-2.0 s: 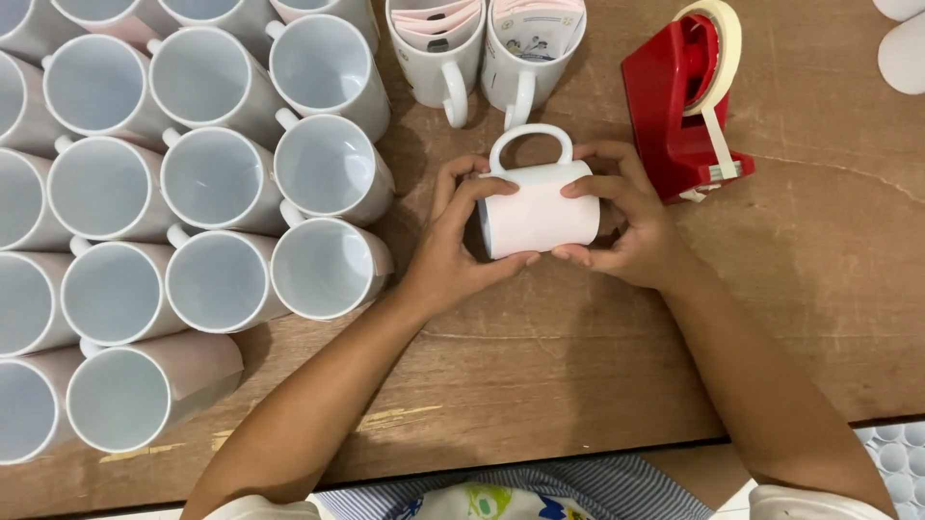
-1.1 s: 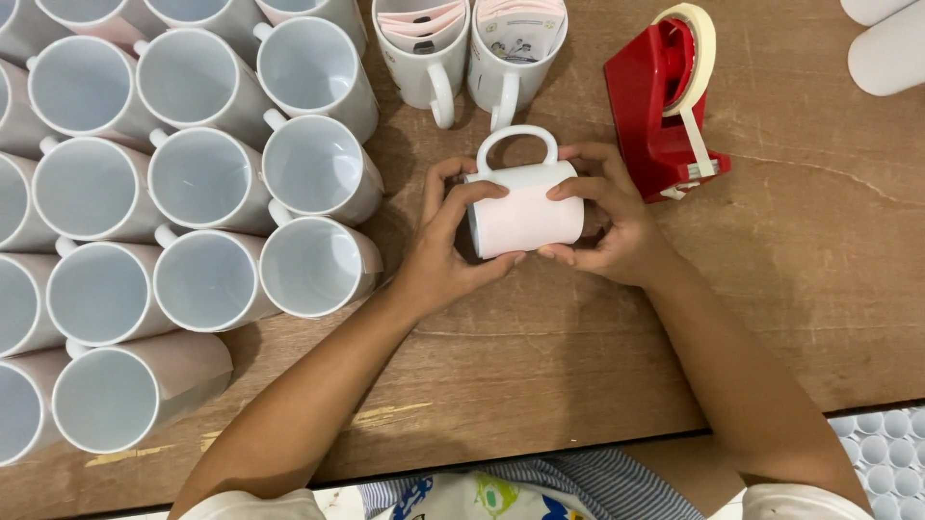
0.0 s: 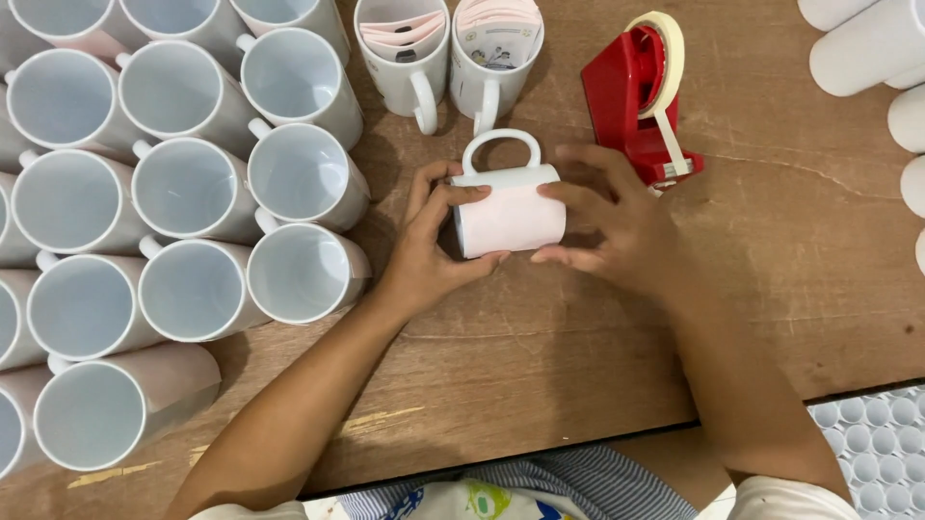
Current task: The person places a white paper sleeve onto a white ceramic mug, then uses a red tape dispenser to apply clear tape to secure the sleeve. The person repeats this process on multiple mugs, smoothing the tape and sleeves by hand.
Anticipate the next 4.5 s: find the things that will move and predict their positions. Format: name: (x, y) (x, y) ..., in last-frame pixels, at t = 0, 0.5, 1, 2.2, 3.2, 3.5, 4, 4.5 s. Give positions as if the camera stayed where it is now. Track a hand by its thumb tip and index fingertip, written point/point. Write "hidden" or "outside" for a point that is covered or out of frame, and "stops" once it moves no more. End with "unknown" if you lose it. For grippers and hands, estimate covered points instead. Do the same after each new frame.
white ceramic mug: (507, 208) (509, 207) (508, 205) (508, 206) (510, 207) (510, 208) (516, 221) (518, 223)
pale pink-white paper sleeve: (512, 218) (512, 217) (511, 215) (511, 216) (514, 215) (513, 218) (521, 239) (522, 241)
small piece of tape: hidden hidden hidden (681, 186) (737, 170) (646, 199) (540, 204) (538, 208)
left hand: (505, 254)/(485, 191) (507, 255)/(482, 191) (508, 253)/(482, 187) (503, 254)/(483, 193) (504, 255)/(486, 193) (504, 256)/(484, 194) (509, 264)/(503, 217) (510, 263)/(509, 222)
right hand: (534, 248)/(541, 186) (672, 140)/(671, 144) (681, 150)/(685, 155) (680, 182)/(683, 183) (736, 170)/(742, 177) (646, 192)/(656, 206) (534, 206)/(535, 197) (530, 219)/(533, 208)

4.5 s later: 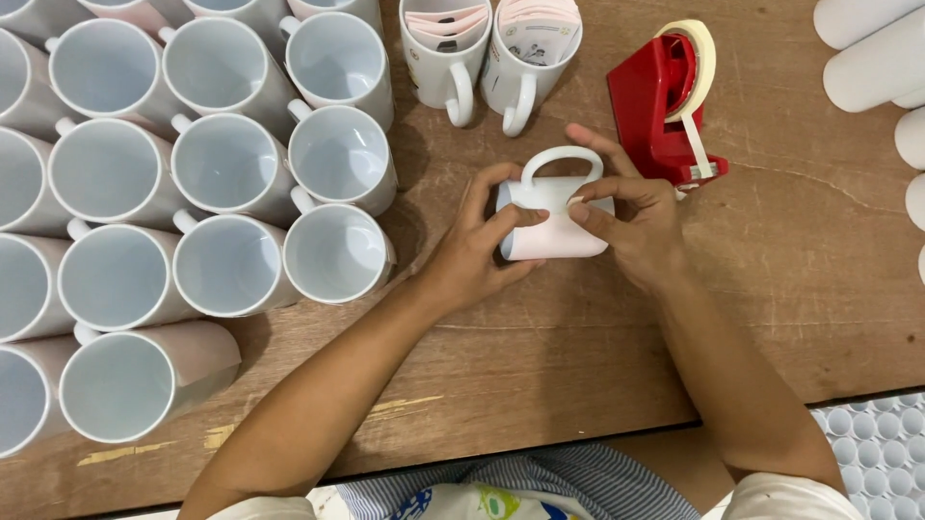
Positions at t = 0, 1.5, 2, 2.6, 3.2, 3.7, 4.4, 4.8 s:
white ceramic mug: (554, 217) (559, 218) (562, 222) (565, 213) (565, 205) stops
pale pink-white paper sleeve: (556, 234) (560, 242) (562, 245) (569, 227) (570, 218) (570, 219) (569, 218) (568, 209)
small piece of tape: (575, 202) (564, 218) (568, 224) (571, 200) (566, 189) (567, 190) (565, 189) (562, 184)
small piece of tape: hidden hidden hidden hidden hidden hidden (709, 186) (792, 176)
left hand: (542, 256)/(546, 215) (541, 258)/(549, 223) (543, 259)/(552, 227) (551, 258)/(549, 209) (552, 255)/(549, 198) (551, 255)/(549, 195) (552, 254)/(549, 194) (552, 249)/(544, 185)
right hand: (567, 212)/(570, 202) (560, 222)/(584, 204) (567, 198)/(613, 217) (703, 138)/(716, 167) (708, 144)/(706, 148) (718, 158)/(765, 122) (709, 186)/(750, 144) (790, 174)/(846, 135)

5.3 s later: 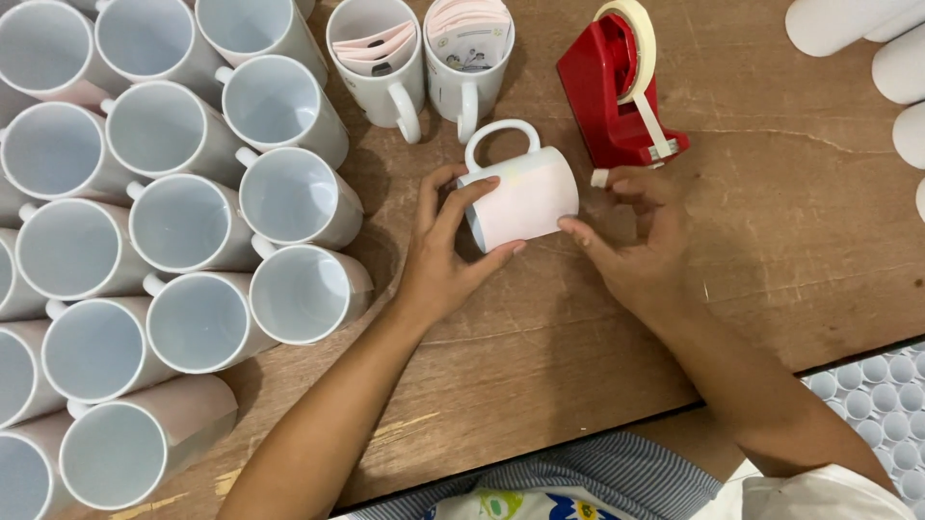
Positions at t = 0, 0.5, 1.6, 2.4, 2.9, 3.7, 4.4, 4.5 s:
small piece of tape: (600, 178) (575, 168) (585, 157) (531, 242) (533, 239) hidden hidden hidden
left hand: (521, 245)/(493, 177) (524, 241)/(492, 175) (526, 241)/(493, 181) (522, 246)/(486, 184) (519, 247)/(487, 187) (518, 246)/(485, 186) (517, 245)/(479, 181) (515, 254)/(497, 201)
right hand: (559, 221)/(613, 187) (547, 231)/(609, 158) (555, 232)/(605, 169) (541, 245)/(587, 249) (535, 239)/(586, 244) (535, 236)/(577, 222) (550, 220)/(545, 196) (551, 215)/(544, 206)

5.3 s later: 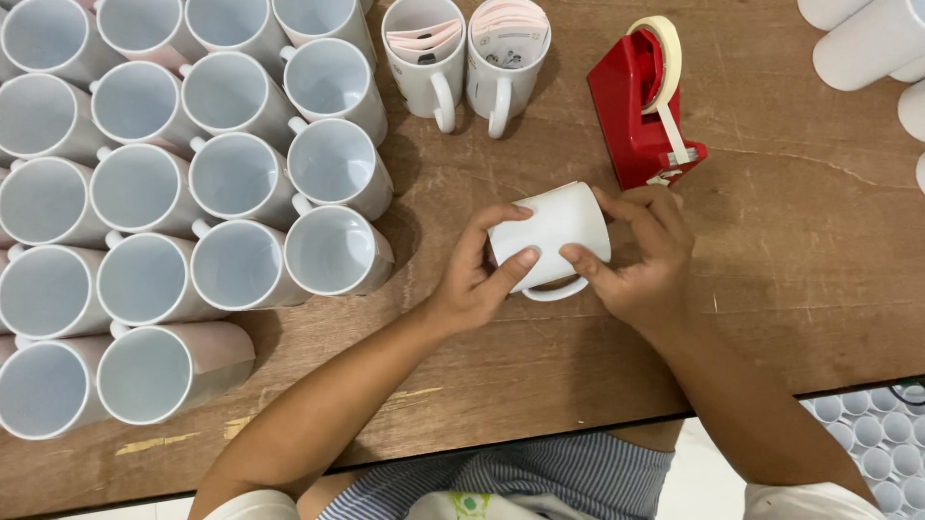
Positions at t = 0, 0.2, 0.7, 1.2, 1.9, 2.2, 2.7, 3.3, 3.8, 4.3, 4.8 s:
white ceramic mug: (549, 235) (533, 233) (513, 218) (511, 217) (510, 219) (511, 218) (504, 223) (518, 221) (524, 224) stops
printed paper sleeve: hidden hidden hidden (505, 40) (507, 16) (594, 94) (512, 206) (521, 217) (526, 221) stops
left hand: (536, 255)/(529, 212) (512, 229)/(507, 189) (488, 198)/(487, 177) (488, 198)/(475, 167) (490, 201)/(471, 175) (491, 201)/(473, 176) (478, 187)/(473, 154) (500, 204)/(498, 183) (498, 211)/(494, 186) (518, 251)/(491, 194) (516, 261)/(492, 197)
right hand: (561, 247)/(596, 193) (547, 234)/(575, 190) (541, 105)/(564, 93) (511, 44)/(520, 4) outside (610, 64)/(664, 9) (501, 253)/(493, 239) (546, 229)/(548, 166) (556, 246)/(553, 184) stops

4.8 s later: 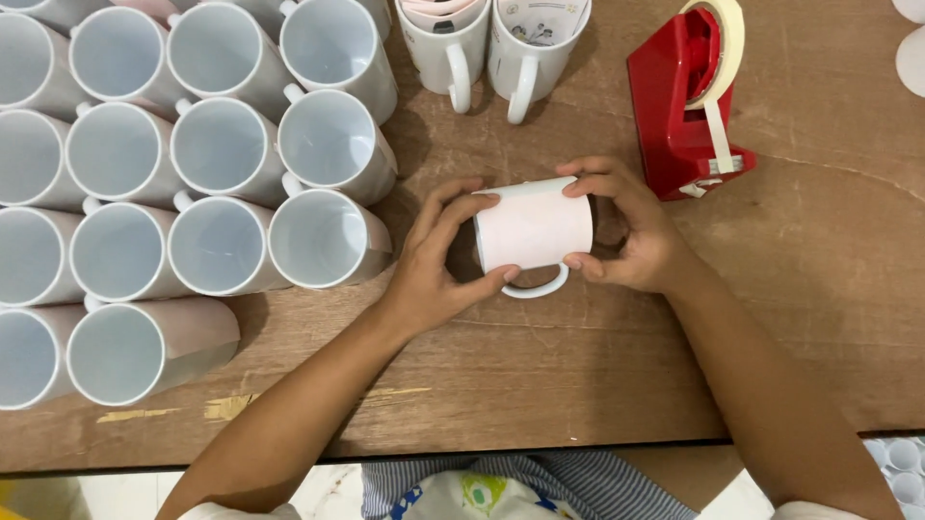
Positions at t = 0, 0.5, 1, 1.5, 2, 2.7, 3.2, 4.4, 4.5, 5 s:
right hand: (560, 262)/(566, 191) (559, 265)/(567, 194) (559, 265)/(565, 193) (562, 265)/(569, 193) (561, 266)/(569, 197) (560, 267)/(571, 199) (560, 268)/(571, 200) (687, 206)/(693, 165) (755, 151)/(757, 135) (722, 144)/(720, 150)

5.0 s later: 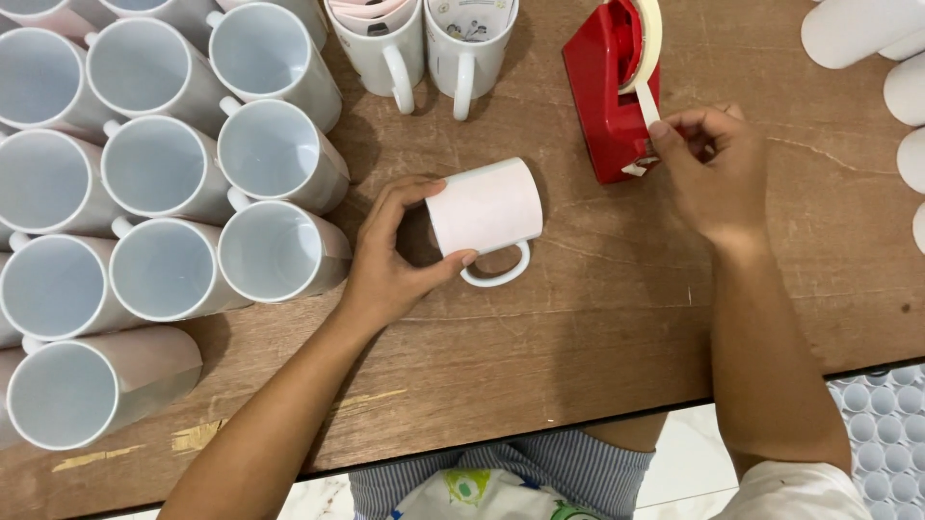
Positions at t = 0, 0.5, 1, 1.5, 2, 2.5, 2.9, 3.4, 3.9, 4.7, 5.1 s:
white ceramic mug: (484, 209) (484, 210) (485, 211) (483, 212) (481, 215) (473, 218) (467, 221) stops
printed paper sleeve: (487, 209) (486, 211) (488, 213) (486, 213) (485, 218) (480, 222) (476, 227) (472, 229) stops
small piece of tape: hidden hidden hidden (665, 159) (672, 155) (572, 168) (482, 181) (472, 181) (463, 187) stops
left hand: (472, 254)/(443, 189) (471, 257)/(441, 190) (473, 258)/(443, 191) (472, 259)/(442, 192) (471, 267)/(442, 195) (466, 268)/(437, 204) (462, 268)/(436, 198) stops
right hand: (655, 124)/(655, 130) (668, 140)/(668, 155) (662, 157)/(665, 157) (661, 158)/(665, 158) (687, 164)/(685, 167) (578, 171)/(573, 164) (491, 184)/(482, 174) (474, 192)/(474, 177) (479, 167)/(475, 175) (493, 179)/(480, 160) (483, 198)/(471, 193)

